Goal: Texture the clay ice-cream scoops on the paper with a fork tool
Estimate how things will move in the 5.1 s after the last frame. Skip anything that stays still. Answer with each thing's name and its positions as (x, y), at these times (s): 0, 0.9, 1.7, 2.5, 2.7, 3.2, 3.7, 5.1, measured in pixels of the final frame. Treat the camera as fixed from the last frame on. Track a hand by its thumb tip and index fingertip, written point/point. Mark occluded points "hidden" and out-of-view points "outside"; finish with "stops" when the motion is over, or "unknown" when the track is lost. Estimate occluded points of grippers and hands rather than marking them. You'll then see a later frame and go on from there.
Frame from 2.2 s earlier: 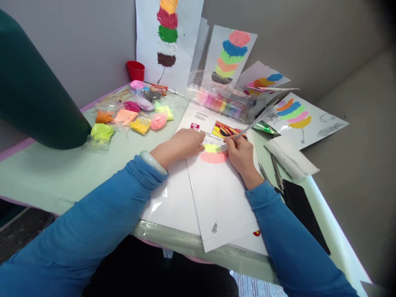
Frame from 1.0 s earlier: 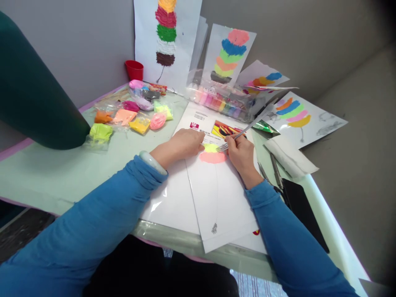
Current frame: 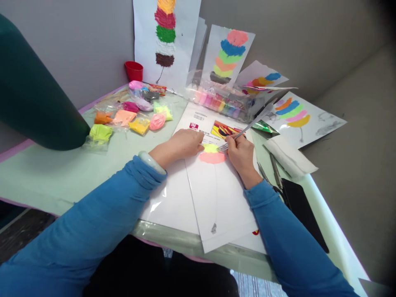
paper sheet with pink and yellow clay scoops: (221, 186) (220, 186) (221, 186) (221, 186) (221, 186) (218, 180) (216, 176) (218, 171)
left hand: (202, 146)/(200, 144) (202, 147)/(199, 144) (202, 146)/(200, 144) (202, 146)/(199, 144) (202, 146)/(200, 144) (198, 140)/(196, 139) (196, 138)/(194, 136) (197, 137)/(202, 130)

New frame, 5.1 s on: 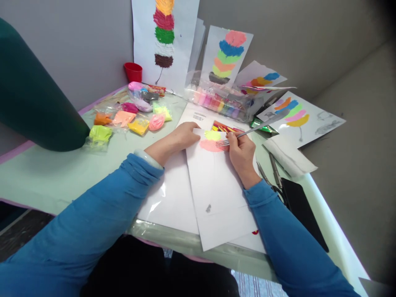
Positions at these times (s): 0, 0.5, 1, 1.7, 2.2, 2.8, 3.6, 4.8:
paper sheet with pink and yellow clay scoops: (217, 171) (213, 177) (214, 179) stops
left hand: (197, 137)/(201, 130) (199, 141)/(201, 131) (197, 140)/(196, 137) stops

